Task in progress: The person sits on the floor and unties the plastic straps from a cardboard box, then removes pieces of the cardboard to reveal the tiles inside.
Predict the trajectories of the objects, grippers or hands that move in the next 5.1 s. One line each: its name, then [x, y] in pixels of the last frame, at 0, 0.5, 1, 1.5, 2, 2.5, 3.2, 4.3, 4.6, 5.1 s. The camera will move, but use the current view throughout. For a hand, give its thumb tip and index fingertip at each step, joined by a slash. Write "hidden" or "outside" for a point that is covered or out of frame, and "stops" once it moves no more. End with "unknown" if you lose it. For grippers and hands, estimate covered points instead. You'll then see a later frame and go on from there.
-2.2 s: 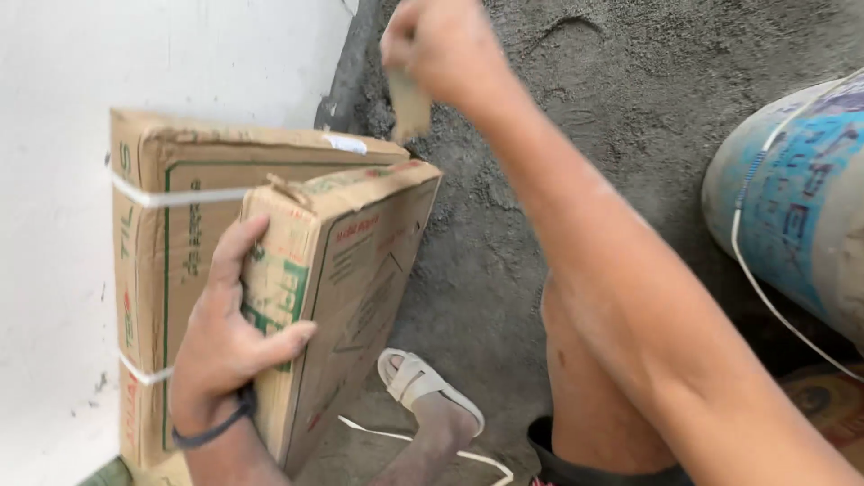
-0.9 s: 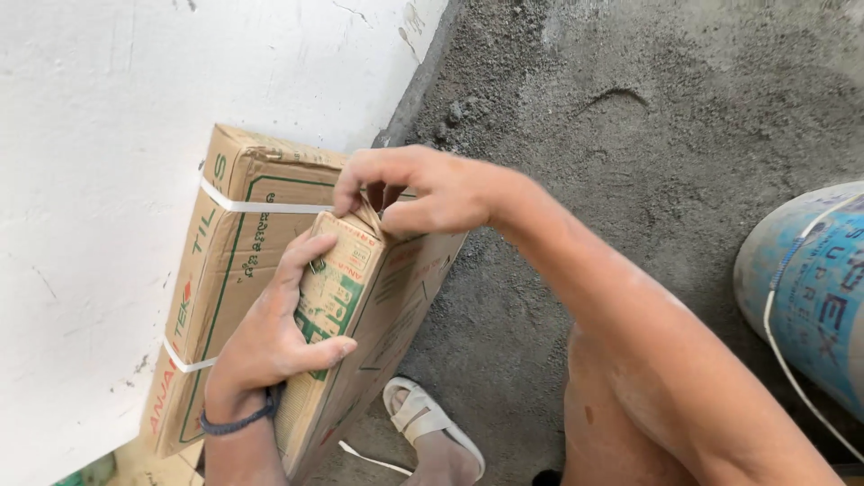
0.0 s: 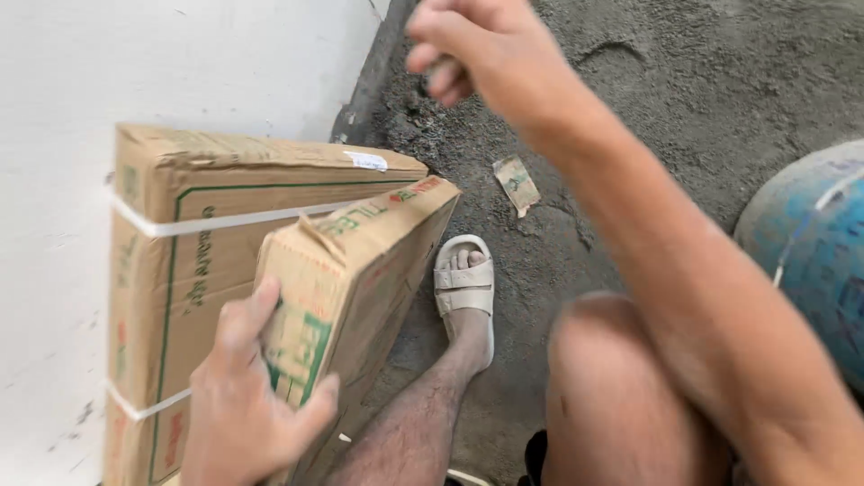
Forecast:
unstrapped cardboard tile box: [358, 297] [361, 223] [402, 271] [371, 242] [382, 201] [350, 163] [345, 175] [313, 167] [317, 171] [315, 184]
right hand: [427, 35]/[417, 57] [421, 152]/[394, 142] [418, 201]/[389, 178] [372, 173]/[390, 172] [373, 201]/[399, 200] [431, 142]/[461, 149] [469, 96]/[474, 126] [431, 130]/[443, 94] [430, 100]/[436, 97] [413, 116]/[419, 108]

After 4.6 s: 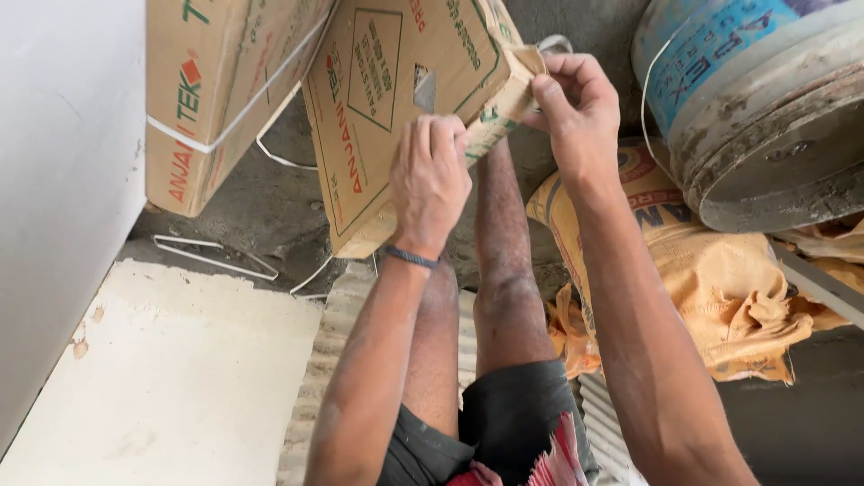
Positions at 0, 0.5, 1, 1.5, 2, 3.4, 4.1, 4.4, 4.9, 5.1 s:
unstrapped cardboard tile box: [412, 94] [407, 107] [403, 111] [403, 104] [402, 105] [431, 110] [418, 98] [425, 98] [428, 83] [430, 83]
long torn cardboard strip: hidden hidden hidden hidden hidden [486, 74] [507, 96] [518, 92] [548, 133] [529, 127]
left hand: [463, 129]/[455, 129] [469, 137]/[459, 135] [479, 126]/[463, 115] [467, 124]/[452, 118] [466, 124]/[449, 115] [457, 141]/[445, 136] [455, 141]/[444, 133] [456, 139]/[443, 133] [454, 133]/[442, 125] [451, 137]/[437, 130]
right hand: [541, 77]/[541, 68] [524, 85]/[528, 78] [521, 90]/[527, 102] [520, 73]/[520, 38] [494, 72]/[511, 68] [515, 24]/[499, 46] [431, 54]/[469, 66] [457, 32]/[463, 48] [568, 114]/[554, 117] [586, 109]/[581, 126]

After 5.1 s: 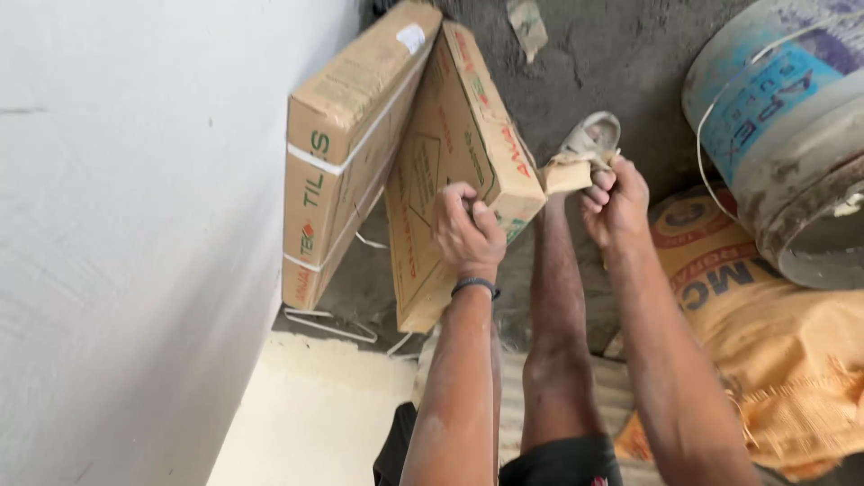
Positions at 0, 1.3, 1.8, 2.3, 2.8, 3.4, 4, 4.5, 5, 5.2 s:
unstrapped cardboard tile box: [466, 155] [540, 176] [539, 185] [533, 196] [560, 220] [590, 199] [577, 198] [556, 180] [581, 185] [561, 205]
long torn cardboard strip: [570, 175] [519, 299] [540, 181] stops
small crumpled cardboard scrap: hidden hidden hidden hidden hidden hidden hidden hidden [491, 232] [600, 155]
folded cardboard flap piece: hidden hidden hidden hidden hidden hidden hidden hidden [455, 213] [494, 177]
left hand: [484, 196]/[473, 190] [538, 190]/[507, 156] [551, 209]/[512, 180] [527, 189]/[509, 187] [571, 201]/[561, 173] [575, 247]/[583, 206] [518, 207]/[504, 189] [603, 165]/[561, 115] [612, 164]/[584, 132] [596, 158]/[582, 117]
right hand: [615, 161]/[610, 176] [590, 324]/[625, 293] [572, 222]/[590, 192] [571, 191]/[575, 192] [545, 281]/[583, 266] [568, 241]/[581, 230] [553, 267]/[599, 198] [531, 218]/[537, 209] [561, 291]/[574, 275] [578, 254]/[594, 228]

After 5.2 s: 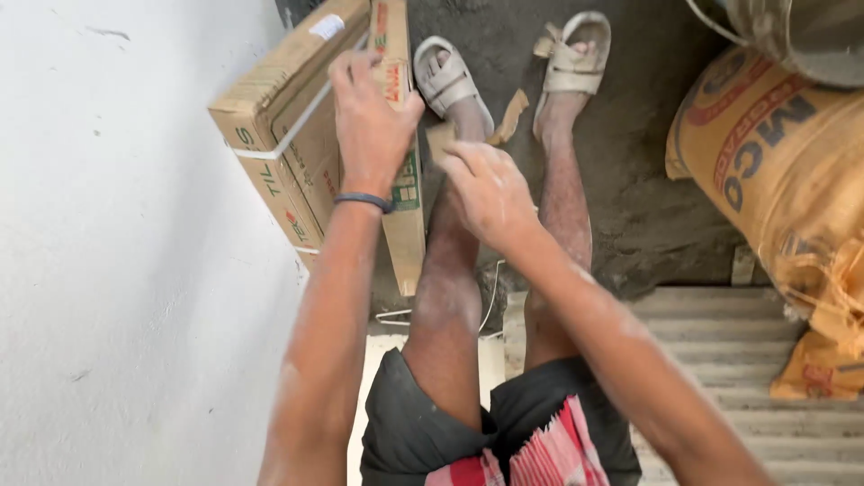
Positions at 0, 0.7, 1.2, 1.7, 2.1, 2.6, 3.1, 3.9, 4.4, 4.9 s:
unstrapped cardboard tile box: [402, 155] [391, 145] [379, 190] [372, 208] [384, 213] [379, 223] [397, 247] [390, 240] [395, 239] [410, 250]
folded cardboard flap piece: [441, 140] [521, 14] [521, 14] [521, 14] [521, 14] hidden hidden hidden hidden hidden
left hand: [409, 97]/[368, 69] [424, 218]/[378, 208] [423, 202]/[364, 205] [395, 200]/[346, 224] [402, 207]/[355, 208] [380, 225]/[338, 230] [403, 224]/[372, 226] [406, 243]/[350, 252] [406, 232]/[361, 243] [406, 238]/[354, 249]
right hand: [456, 193]/[445, 163] [417, 183]/[354, 122] [408, 184]/[343, 115] [376, 183]/[359, 146] [360, 190]/[370, 185] [335, 171]/[346, 164] [401, 224]/[342, 234] [397, 207]/[355, 205] [421, 200]/[426, 208] [418, 242]/[391, 236]

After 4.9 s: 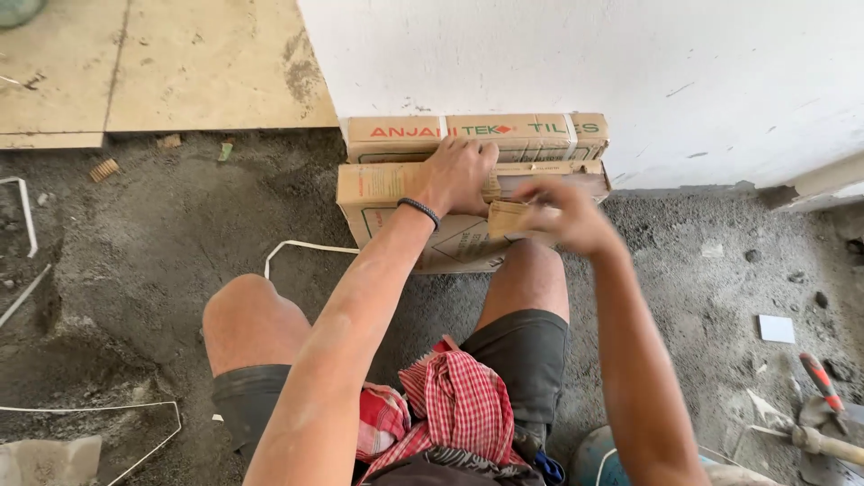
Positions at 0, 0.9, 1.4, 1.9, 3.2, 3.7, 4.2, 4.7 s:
left hand: [491, 209]/[485, 159] [466, 197]/[461, 189] [434, 204]/[432, 156] [423, 196]/[427, 151] [436, 195]/[434, 188] [432, 178]/[430, 171] [427, 180]/[389, 152] [417, 186]/[383, 156]
right hand: [523, 217]/[522, 193] [524, 171]/[529, 159] [526, 176]/[531, 160] stops

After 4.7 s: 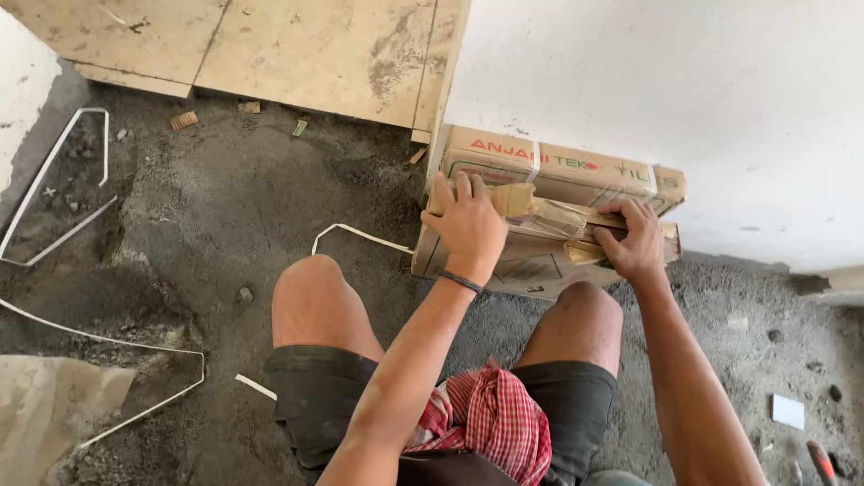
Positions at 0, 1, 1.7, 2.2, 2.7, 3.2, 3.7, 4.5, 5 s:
unstrapped cardboard tile box: [543, 243] [535, 250] [537, 247] [545, 245] [538, 243] [497, 245] [466, 240] [502, 237] [509, 242]
square brown cardboard scrap: [512, 200] [484, 169] [427, 206] [391, 230] stops
left hand: [496, 213]/[470, 178] [484, 191]/[459, 200] [429, 153]/[437, 162] [424, 166]/[445, 188] [418, 178]/[445, 181] [438, 188]/[448, 184] [443, 197]/[434, 175] [445, 170]/[443, 173] [458, 184]/[438, 184]
right hand: [599, 231]/[606, 216] [505, 243]/[524, 223] [450, 213]/[487, 215] [436, 235]/[456, 222] [469, 215]/[479, 217] [446, 199]/[475, 217] [444, 153]/[474, 162] [502, 203]/[516, 217] [499, 211]/[511, 223]

